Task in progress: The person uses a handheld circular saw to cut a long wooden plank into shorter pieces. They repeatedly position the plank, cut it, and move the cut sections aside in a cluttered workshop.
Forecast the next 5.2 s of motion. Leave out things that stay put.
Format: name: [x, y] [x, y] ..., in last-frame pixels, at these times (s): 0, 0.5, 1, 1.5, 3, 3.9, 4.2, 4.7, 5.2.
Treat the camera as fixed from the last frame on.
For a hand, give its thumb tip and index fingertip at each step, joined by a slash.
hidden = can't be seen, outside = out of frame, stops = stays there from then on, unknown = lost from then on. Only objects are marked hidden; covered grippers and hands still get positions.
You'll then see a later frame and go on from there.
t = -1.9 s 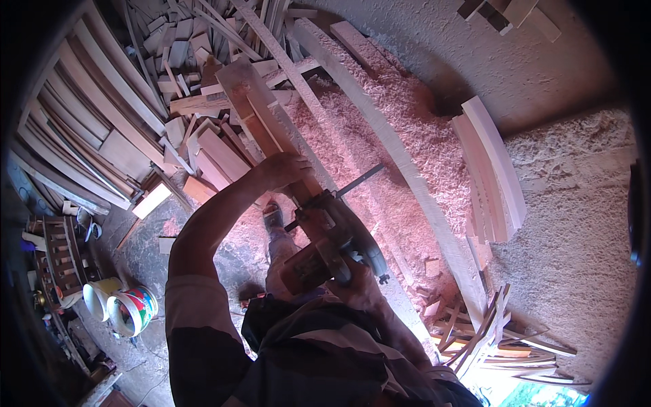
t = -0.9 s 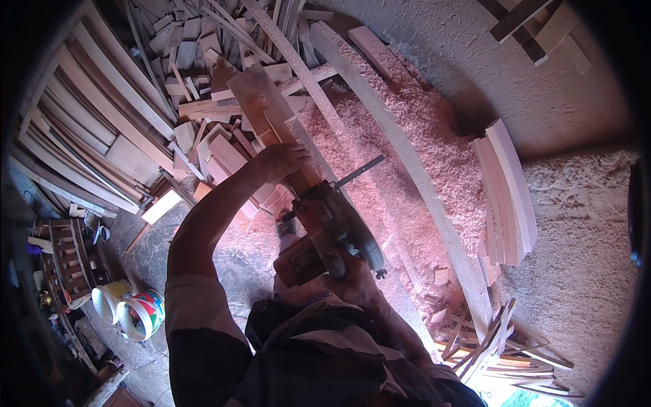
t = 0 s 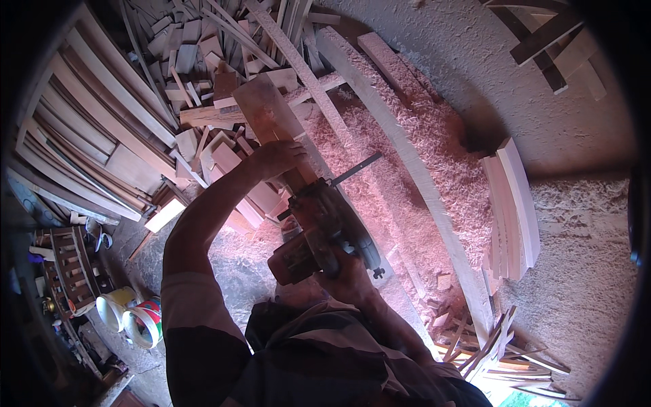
handheld circular saw: [321, 234] [306, 212] [294, 191] [287, 175] [268, 141] [288, 116] [410, 240] [426, 335] [423, 340]
short reddish-brown wooden plank: [281, 141] [270, 125] [272, 155] stops
left hand: [280, 178]/[305, 156] [269, 162]/[294, 137] [239, 193]/[241, 194] [235, 204]/[250, 197] [210, 168]/[226, 160] [213, 148]/[230, 129] [350, 242]/[346, 224] [386, 332]/[396, 313] [387, 305]/[405, 292]
right hand: [318, 274]/[323, 248] [300, 250]/[307, 225] [284, 232]/[294, 208] [274, 210]/[285, 185] [246, 163]/[252, 142] [265, 154]/[277, 111] [395, 274]/[406, 260] [411, 342]/[419, 337] [398, 341]/[411, 335]

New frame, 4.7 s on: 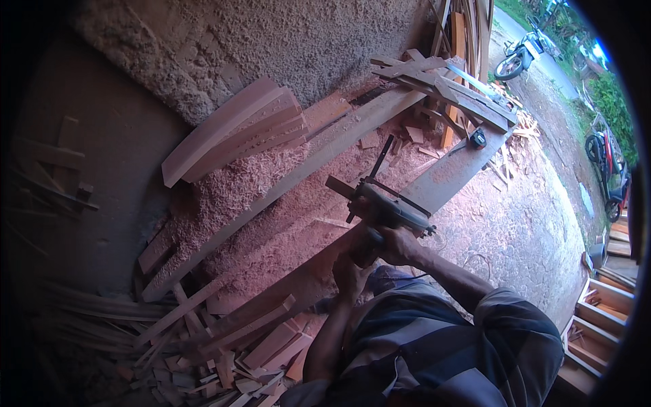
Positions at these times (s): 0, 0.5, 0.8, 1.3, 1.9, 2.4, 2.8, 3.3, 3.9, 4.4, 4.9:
handheld circular saw: [380, 216] [389, 217] [388, 217] [389, 218] [389, 215] [389, 217] [389, 214] [389, 214] [388, 212] [388, 213] [320, 290]
short reddish-brown wooden plank: [249, 328] [249, 328] [249, 328] [247, 330] [266, 325] [276, 304] [278, 304] [274, 303] [272, 307] [259, 314] [253, 316]
left hand: [375, 263]/[354, 252] [338, 270]/[320, 254] [240, 326]/[237, 352] [239, 313]/[240, 321] [276, 328]/[263, 333] [282, 334]/[259, 320] [263, 332]/[258, 345] [271, 305]/[258, 317] [264, 306]/[253, 325] [246, 310]/[240, 332] [266, 332]/[232, 326]
right hand: [375, 249]/[373, 234] [381, 255]/[377, 238] [379, 259]/[374, 240] [379, 253]/[375, 239] [379, 251]/[376, 235] [385, 248]/[384, 225] [387, 245]/[386, 221] [387, 241]/[385, 220] [388, 243]/[385, 219] [393, 239]/[388, 220] [361, 298]/[340, 288]

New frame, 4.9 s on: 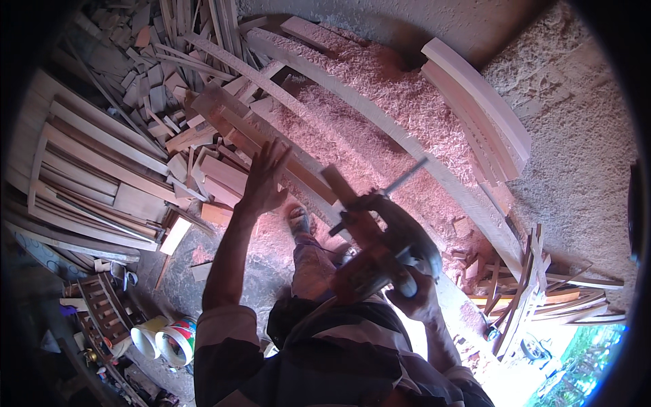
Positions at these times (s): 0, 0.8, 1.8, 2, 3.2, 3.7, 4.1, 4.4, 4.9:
handheld circular saw: [384, 247] [345, 233] [323, 212] [317, 206] [279, 173] [264, 160] [250, 149] [251, 150] [235, 137]
short reddish-brown wooden plank: [277, 158] [276, 155] [264, 146] [262, 144] [252, 137] [243, 132] [246, 136] [247, 145] [247, 145]
left hand: [286, 186]/[288, 147] [297, 185]/[307, 166] [275, 174]/[291, 154] [272, 169]/[287, 150] [246, 155]/[258, 129] [237, 148]/[247, 121] [227, 141]/[218, 118] [215, 193]/[228, 192] [203, 173]/[216, 164]
right hand: [390, 292]/[394, 267] [347, 270]/[347, 241] [330, 250]/[328, 223] [324, 246]/[321, 218] [280, 206]/[283, 185] [261, 192]/[265, 172] [246, 181]/[251, 161] [236, 173]/[242, 154] [227, 161]/[229, 143]

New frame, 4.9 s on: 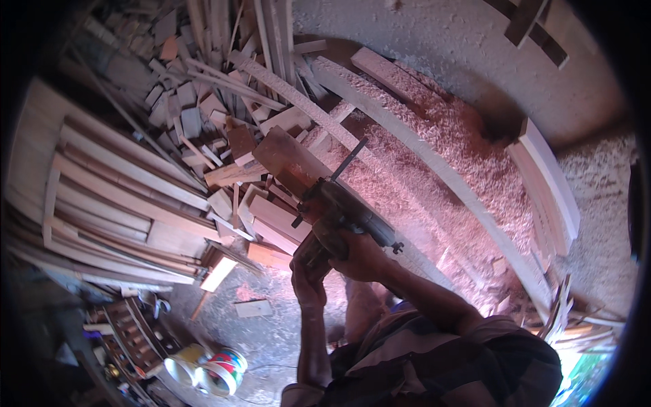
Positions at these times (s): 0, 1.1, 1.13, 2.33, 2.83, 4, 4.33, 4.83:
handheld circular saw: [334, 224] [310, 206] [309, 206] [445, 244] [490, 329] [486, 339] [488, 335] [488, 333]
short reddish-brown wooden plank: [298, 180] [298, 180] [298, 180] [298, 180] [298, 180] [340, 212] [358, 267] [306, 239]
left hand: [293, 260]/[304, 247] [266, 243]/[279, 226] [264, 242]/[278, 225] [389, 267]/[385, 237] [450, 334]/[460, 311] [377, 225]/[353, 224] [357, 284]/[358, 274] [298, 238]/[276, 233]
right hand: [334, 260]/[332, 235] [301, 242]/[301, 218] [299, 240]/[299, 217] [435, 287]/[444, 269] [475, 341]/[482, 334] [469, 342]/[483, 334] [471, 341]/[485, 333] [474, 340]/[487, 334]

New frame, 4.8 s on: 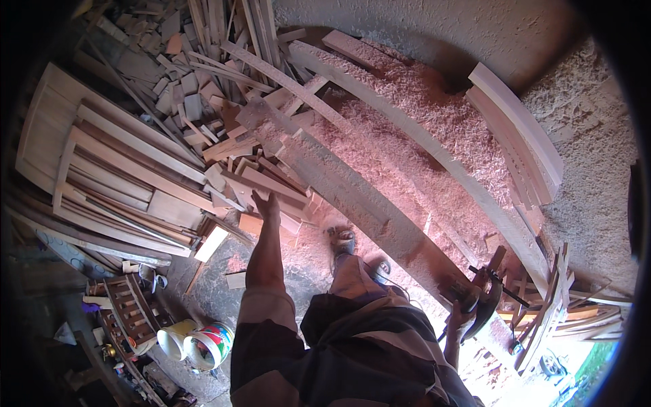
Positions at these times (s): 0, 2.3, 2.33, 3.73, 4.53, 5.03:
handheld circular saw: [472, 295] [472, 299] [471, 298] [473, 298] [435, 273] [409, 262]
short orange-faced wooden plank: [522, 117] [459, 139] [445, 143] [327, 178] stops
left hand: [273, 189]/[254, 186] [427, 160]/[421, 146] [415, 166]/[408, 155] [350, 183]/[326, 178] [349, 221]/[352, 184] [356, 221]/[365, 189]
right hand: [456, 302]/[471, 296] [445, 303]/[461, 296] [445, 303]/[460, 297] [449, 302]/[467, 294] [437, 312]/[441, 289] [415, 295]/[414, 270]

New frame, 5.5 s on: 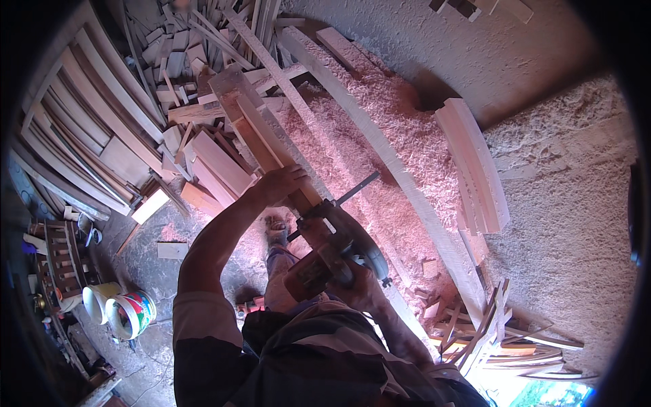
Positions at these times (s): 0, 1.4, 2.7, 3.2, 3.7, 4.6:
handheld circular saw: [334, 249] [318, 229] [288, 187] [277, 172] [269, 161] [248, 135]
short orange-faced wooden plank: [270, 151] [260, 136] [249, 115] [246, 110] [237, 101] [237, 101]
left hand: [289, 200]/[308, 178] [281, 178]/[298, 165] [256, 159]/[275, 135] [247, 145]/[267, 126] [222, 177]/[228, 175] [197, 159]/[215, 157]
right hand: [331, 286]/[334, 260] [317, 267]/[320, 241] [284, 223]/[289, 202] [269, 203]/[276, 184] [255, 183]/[264, 167] [230, 151]/[236, 135]

